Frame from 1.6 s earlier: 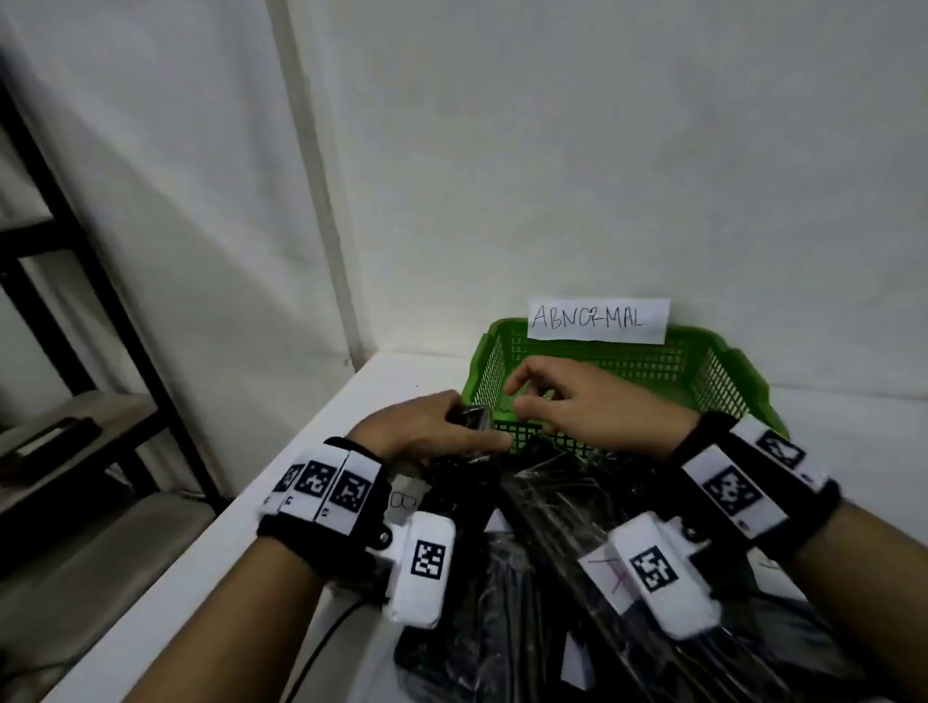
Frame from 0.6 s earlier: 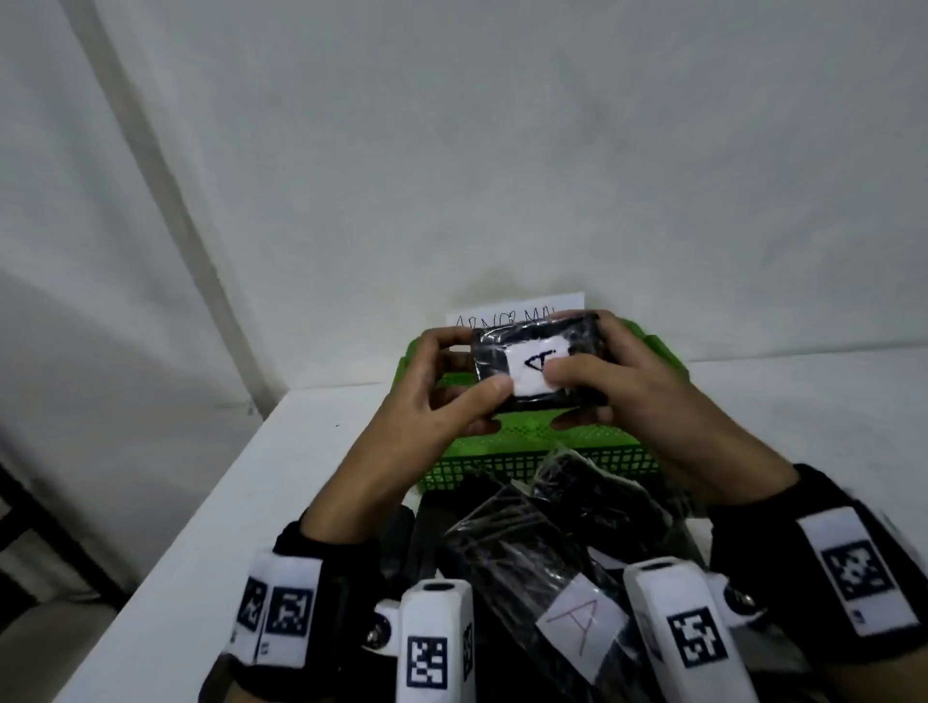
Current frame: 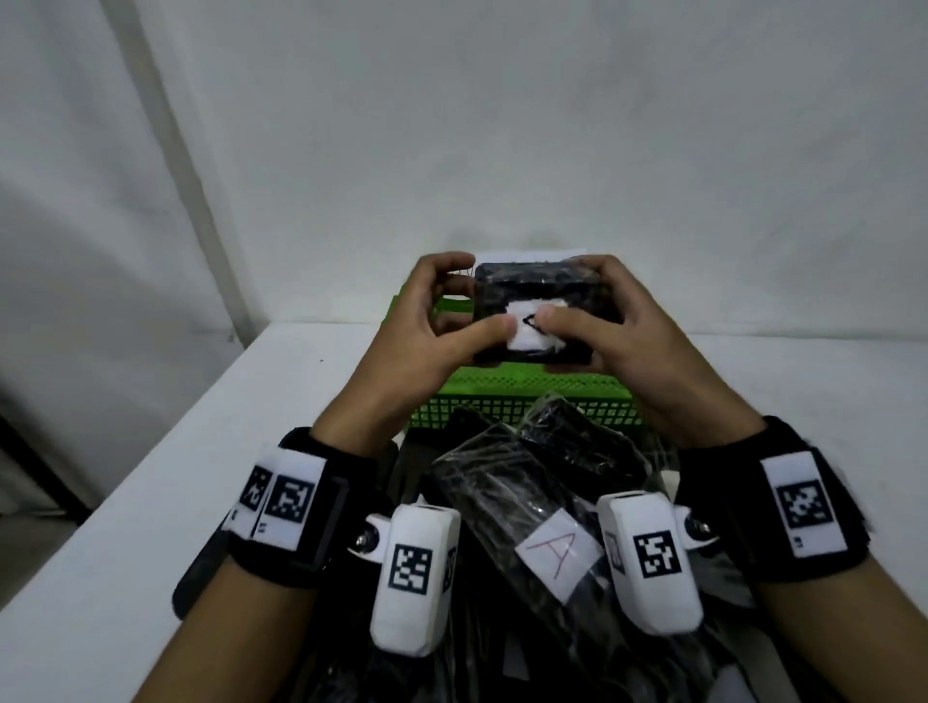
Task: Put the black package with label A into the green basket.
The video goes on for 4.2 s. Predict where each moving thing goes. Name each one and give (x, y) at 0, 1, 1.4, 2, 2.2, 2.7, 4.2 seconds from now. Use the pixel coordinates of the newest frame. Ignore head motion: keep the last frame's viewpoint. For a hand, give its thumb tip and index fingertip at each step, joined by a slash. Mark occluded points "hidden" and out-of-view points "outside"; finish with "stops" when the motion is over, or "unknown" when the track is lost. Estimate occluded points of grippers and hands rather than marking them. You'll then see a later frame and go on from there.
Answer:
small black package labeled A: (536, 312) (543, 296) (552, 318) (554, 309) (557, 321) (544, 291) (575, 313)
left hand: (506, 321)/(480, 267) (507, 274)/(491, 244) (550, 325)/(518, 261) (534, 299)/(515, 261) (524, 315)/(516, 269) (506, 308)/(505, 265) (536, 337)/(515, 264)
right hand: (537, 306)/(551, 270) (567, 269)/(561, 226) (548, 295)/(583, 265) (556, 296)/(562, 272) (552, 304)/(574, 283) (571, 280)/(581, 223) (574, 299)/(579, 237)

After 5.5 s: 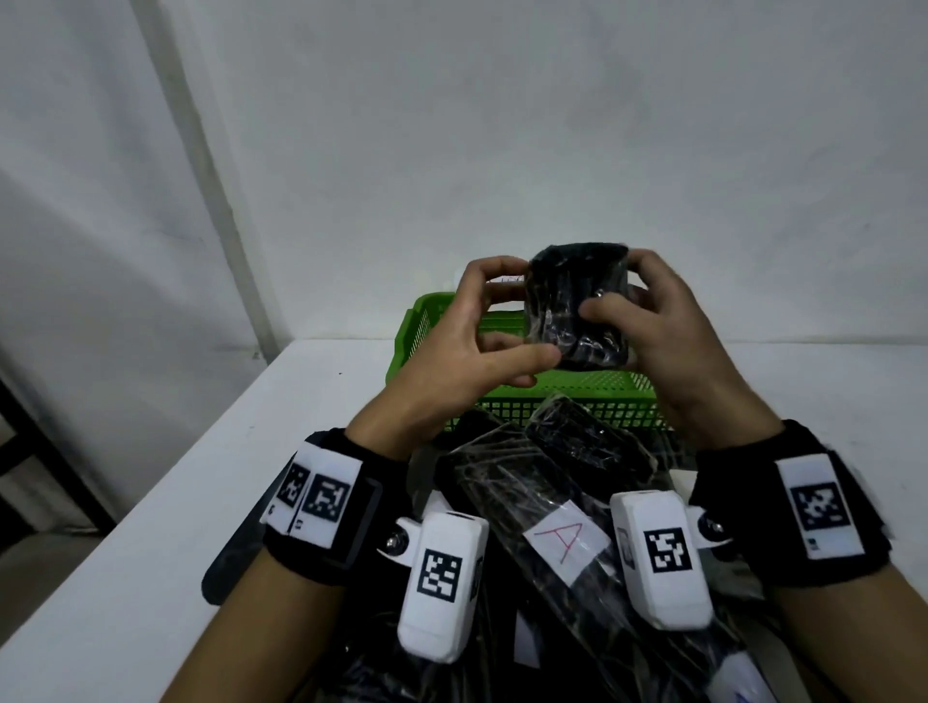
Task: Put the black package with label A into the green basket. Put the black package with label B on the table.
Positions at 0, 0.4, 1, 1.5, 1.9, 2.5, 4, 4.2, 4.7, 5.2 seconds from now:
small black package labeled A: (577, 306) (559, 301) (559, 283) (570, 303) (556, 310) (570, 245) hidden hidden (594, 347) (594, 347)
black package with black letter B: (239, 554) (239, 554) (239, 554) (239, 554) (239, 554) (239, 554) (239, 554) (295, 517) (294, 512) (306, 257)
left hand: (560, 346)/(533, 268) (532, 325)/(524, 268) (512, 300)/(515, 241) (545, 312)/(538, 236) (516, 317)/(524, 262) (512, 235)/(515, 231) (393, 395)/(363, 398) (386, 470)/(325, 478) (332, 506)/(287, 499) (290, 238)/(235, 190)
right hand: (581, 304)/(588, 255) (581, 286)/(562, 254) (544, 328)/(589, 200) (568, 299)/(593, 250) (551, 391)/(557, 237) (552, 286)/(549, 221) (432, 354)/(444, 352) (380, 411)/(384, 410) (356, 441)/(361, 416) (377, 241)/(375, 213)

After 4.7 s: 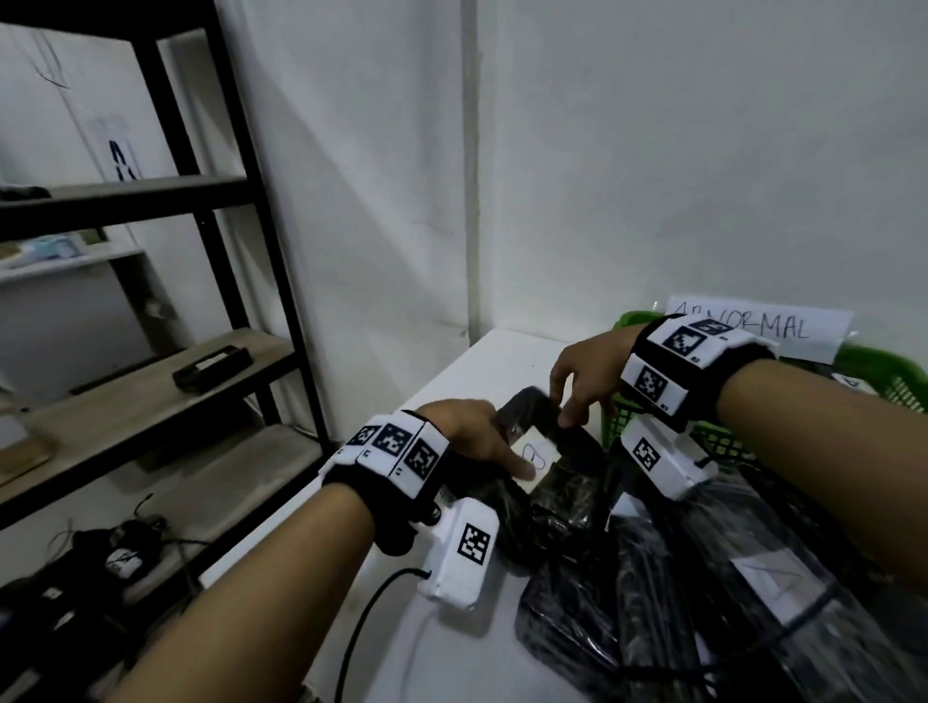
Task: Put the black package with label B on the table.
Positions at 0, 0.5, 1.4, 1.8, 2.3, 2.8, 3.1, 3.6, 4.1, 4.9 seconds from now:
black package with black letter B: (531, 464) (616, 270) (884, 327) (856, 325) (852, 323) (878, 320) (876, 318) (865, 302) (897, 319) (889, 349)
left hand: (534, 473)/(495, 456) (572, 248)/(530, 204) (731, 277)/(731, 263) (743, 307)/(725, 279) (711, 304)/(732, 292) (768, 313)/(746, 269) (760, 302)/(720, 273) (742, 321)/(716, 270) (800, 317)/(775, 247) (771, 302)/(799, 313)
right hand: (558, 427)/(561, 408) (642, 260)/(638, 233) (863, 347)/(909, 292) (871, 339)/(901, 312) (870, 333)/(862, 321) (908, 311)/outside (902, 322)/outside (904, 327)/(913, 303) (900, 334)/outside (855, 333)/outside

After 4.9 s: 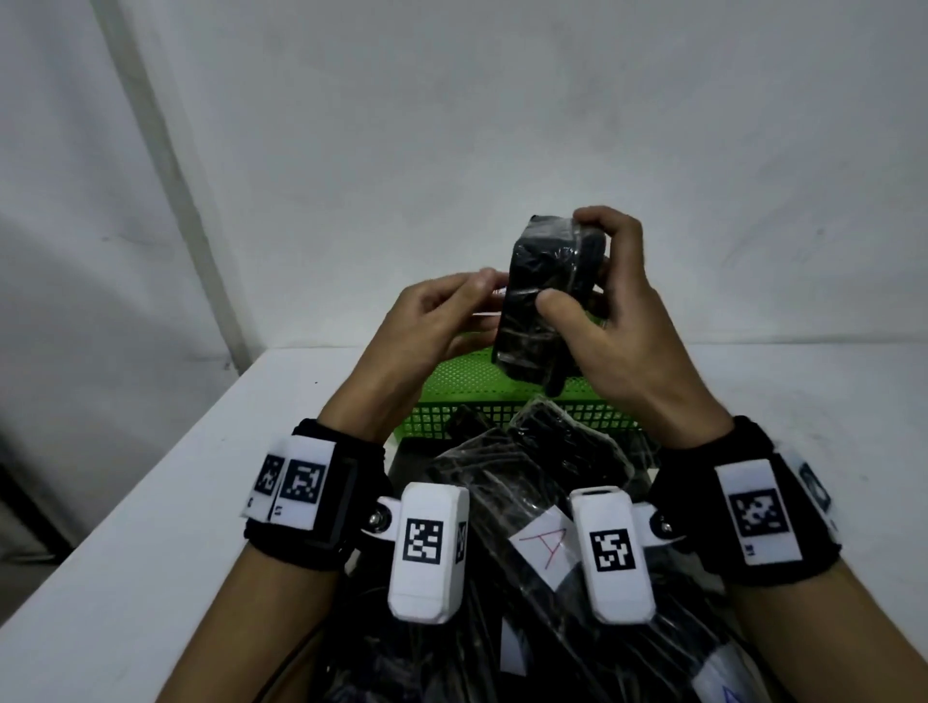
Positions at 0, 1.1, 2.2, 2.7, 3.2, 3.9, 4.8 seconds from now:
black package with black letter B: (548, 300) (536, 256) (583, 256) (570, 277) (513, 277) (540, 288) (545, 297)
left hand: (483, 271)/(511, 277) (509, 339)/(482, 222) (541, 306)/(527, 237) (511, 354)/(517, 230) (499, 272)/(474, 222) (496, 270)/(483, 177) (474, 296)/(442, 247)
right hand: (546, 287)/(583, 218) (611, 200)/(608, 170) (543, 296)/(593, 214) (592, 249)/(614, 160) (563, 262)/(567, 219) (520, 353)/(549, 200) (557, 306)/(603, 250)

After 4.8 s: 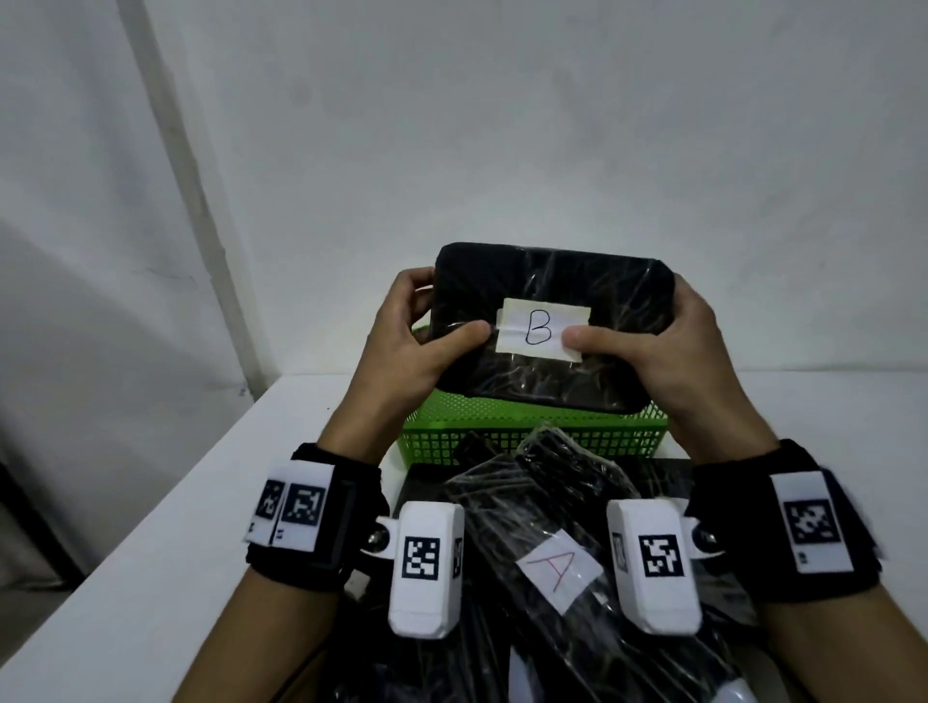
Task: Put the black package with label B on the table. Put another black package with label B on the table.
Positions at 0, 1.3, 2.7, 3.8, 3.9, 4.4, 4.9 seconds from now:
black package with black letter B: (550, 328) (549, 321) (631, 320) (748, 375) (749, 378) (776, 386) (776, 386)
black package with green letter B: (696, 544) (696, 544) (696, 544) (696, 544) (696, 544) (696, 544) (712, 521)
left hand: (481, 327)/(452, 281) (499, 311)/(459, 249) (576, 300)/(559, 232) (755, 388)/(735, 400) (754, 385)/(733, 397) (677, 336)/(669, 345) (662, 418)/(654, 411)
right hand: (561, 337)/(604, 283) (590, 327)/(573, 302) (660, 316)/(685, 292) (751, 382)/(777, 374) (750, 380)/(776, 372) (692, 344)/(710, 355) (710, 485)/(746, 483)

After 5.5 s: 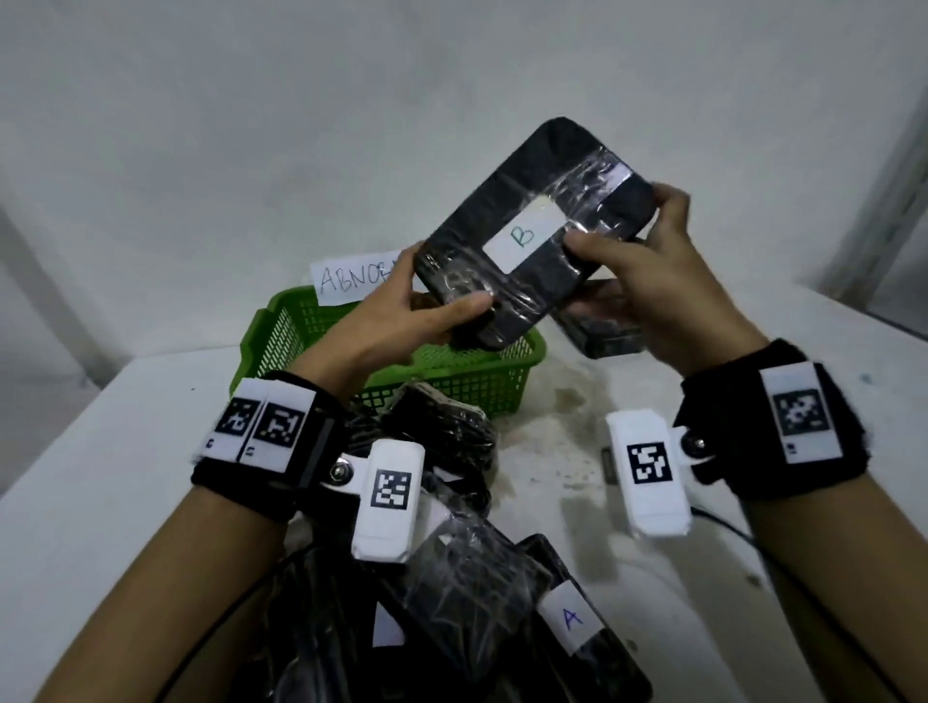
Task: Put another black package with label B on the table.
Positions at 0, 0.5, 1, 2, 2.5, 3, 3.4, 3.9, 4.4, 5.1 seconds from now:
black package with green letter B: (532, 235) (393, 251) (358, 246) (361, 245) (375, 252) (371, 255) (366, 260) (383, 254) (368, 288) (334, 259)
left hand: (488, 295)/(446, 239) (347, 273)/(319, 229) (305, 257)/(282, 203) (312, 268)/(280, 226) (329, 274)/(299, 229) (316, 248)/(289, 233) (324, 289)/(271, 222) (262, 238)/(308, 226) (339, 246)/(356, 188) (334, 262)/(348, 241)
right hand: (567, 235)/(620, 204) (438, 252)/(446, 223) (405, 242)/(427, 208) (409, 256)/(438, 182) (427, 281)/(454, 215) (417, 256)/(450, 226) (432, 257)/(456, 211) (445, 255)/(447, 224) (374, 308)/(410, 173) (392, 257)/(375, 205)

